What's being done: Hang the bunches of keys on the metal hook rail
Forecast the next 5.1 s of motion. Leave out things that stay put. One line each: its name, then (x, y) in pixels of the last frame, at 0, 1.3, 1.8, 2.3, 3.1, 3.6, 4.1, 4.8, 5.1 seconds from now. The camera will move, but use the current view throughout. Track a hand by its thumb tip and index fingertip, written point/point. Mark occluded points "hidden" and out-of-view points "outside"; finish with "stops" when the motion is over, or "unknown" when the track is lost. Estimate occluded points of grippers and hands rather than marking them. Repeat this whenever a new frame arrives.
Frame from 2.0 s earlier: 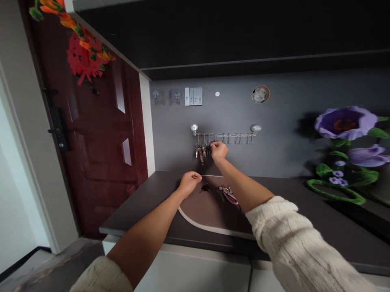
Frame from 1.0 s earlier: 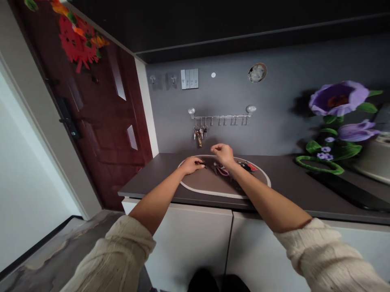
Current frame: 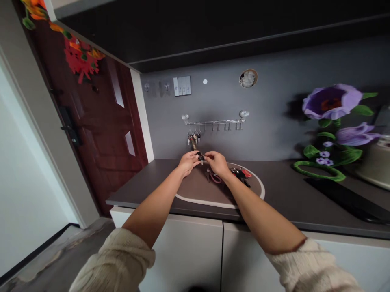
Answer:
black-headed key on a ring: (201, 158) (204, 162) (204, 161) (206, 153) hidden hidden (205, 137) stops
left hand: (198, 156)/(200, 152) (203, 158)/(203, 157) (204, 157)/(204, 157) (202, 159)/(203, 161) (202, 162)/(203, 164) (202, 162)/(204, 164) (205, 164)/(206, 165) (208, 169)/(210, 171) (206, 167)/(208, 169)
right hand: (205, 157)/(204, 155) (205, 156)/(204, 156) (205, 155)/(205, 157) (208, 148)/(208, 149) unknown

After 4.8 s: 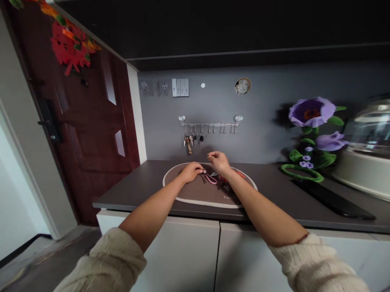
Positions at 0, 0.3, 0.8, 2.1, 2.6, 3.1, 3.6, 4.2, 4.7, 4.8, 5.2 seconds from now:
keys with pink loop strap: (210, 178) (208, 177) (204, 171) (204, 167) (207, 164) (210, 150) (209, 140) (209, 145) stops
left hand: (203, 170)/(205, 172) (202, 168)/(204, 170) (198, 160)/(199, 160) (199, 155)/(199, 154) (201, 156)/(201, 156) (202, 165)/(202, 168) (202, 165)/(202, 168) (202, 165)/(202, 168) (202, 167)/(203, 168) (203, 167)/(203, 169) (204, 170)/(204, 168)
right hand: (209, 157)/(208, 155) (208, 159)/(207, 159) (205, 161)/(204, 162) (203, 156)/(203, 157) (206, 154)/(207, 156) (211, 141)/(212, 143) (212, 134)/(211, 133) (210, 137)/(210, 137) (211, 141)/(210, 141) unknown

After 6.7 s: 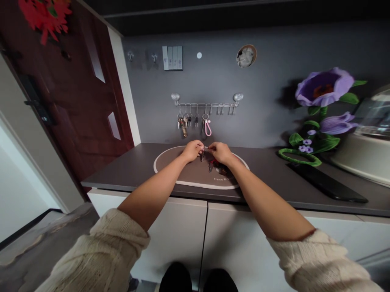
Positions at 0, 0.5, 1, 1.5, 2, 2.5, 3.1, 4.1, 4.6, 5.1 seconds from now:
small metal key bunch: (203, 152) (205, 149) (207, 147) (211, 142) (215, 120) (212, 119) (212, 121) hidden hidden hidden
left hand: (202, 147)/(204, 149) (202, 143)/(203, 143) (206, 142)/(205, 143) (206, 144)/(206, 147) (205, 146)/(206, 148) (204, 145)/(205, 148) (204, 145)/(204, 148) (209, 147)/(209, 149) (216, 156)/(214, 158) (214, 161)/(213, 163)
right hand: (209, 150)/(207, 149) (207, 145)/(206, 145) (208, 143)/(208, 145) (214, 138)/(215, 140) (217, 121)/(217, 120) (214, 116)/(214, 114) (215, 118)/(213, 116) (216, 130)/(216, 128) (221, 145)/(220, 144) (219, 150)/(218, 149)

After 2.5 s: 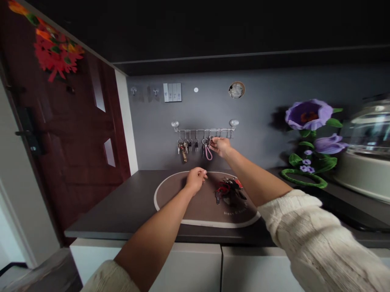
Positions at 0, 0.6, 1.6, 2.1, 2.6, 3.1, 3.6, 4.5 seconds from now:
keys with red tag: (222, 191) (222, 191) (222, 191) (222, 191) (222, 191) (219, 187) stops
left hand: (205, 172)/(207, 174) (206, 171)/(207, 174) (211, 174)/(211, 175) (220, 184)/(218, 186) (219, 190)/(218, 192) (216, 180)/(214, 181) (213, 174)/(210, 174) (216, 174)/(214, 172)
right hand: (213, 141)/(212, 139) (214, 142)/(212, 141) (216, 155)/(217, 153) (223, 171)/(222, 169) (222, 176)/(221, 175) (218, 177)/(218, 177) (215, 178)/(215, 177) (219, 172)/(219, 172)

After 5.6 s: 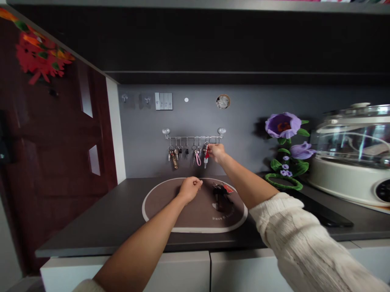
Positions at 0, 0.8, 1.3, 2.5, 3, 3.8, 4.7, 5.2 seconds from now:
keys with brown leather fob: (220, 197) (220, 197) (220, 197) (217, 197) (215, 195) (216, 192) (219, 172) (217, 156)
left hand: (202, 181)/(202, 187) (202, 181)/(201, 186) (203, 185)/(201, 187) (212, 186)/(212, 186) (209, 177)/(209, 178) (212, 173)/(211, 173) (205, 173)/(206, 179) (203, 176)/(204, 183)
right hand: (208, 146)/(208, 146) (207, 149)/(208, 150) (210, 157)/(210, 155) (220, 181)/(217, 181) (215, 181)/(214, 180) (215, 177)/(215, 178) (220, 160)/(220, 162) (215, 145)/(214, 146)

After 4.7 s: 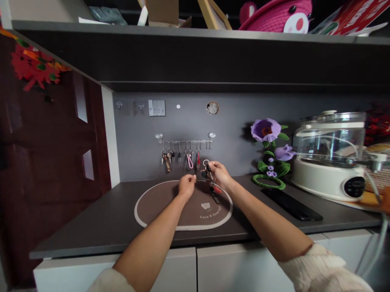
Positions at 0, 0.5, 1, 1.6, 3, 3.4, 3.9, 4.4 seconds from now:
keys with brown leather fob: (207, 174) (206, 159) (204, 160) stops
dark keys on a large ring: (215, 197) (215, 197) (215, 197) (215, 197) (210, 193) (209, 191) (207, 187) (207, 184)
left hand: (195, 175)/(196, 181) (194, 178)/(195, 184) (194, 179)/(194, 183) (192, 179)/(194, 183) (194, 183)/(196, 184) (195, 184)/(197, 184) (195, 182)/(197, 183) (197, 180)/(199, 180)
right hand: (208, 162)/(209, 164) (205, 148)/(204, 149) (204, 148)/(203, 150) (203, 153)/(205, 155) (206, 185)/(205, 186) (206, 186)/(204, 186) (205, 180)/(205, 182) (207, 173)/(207, 175)

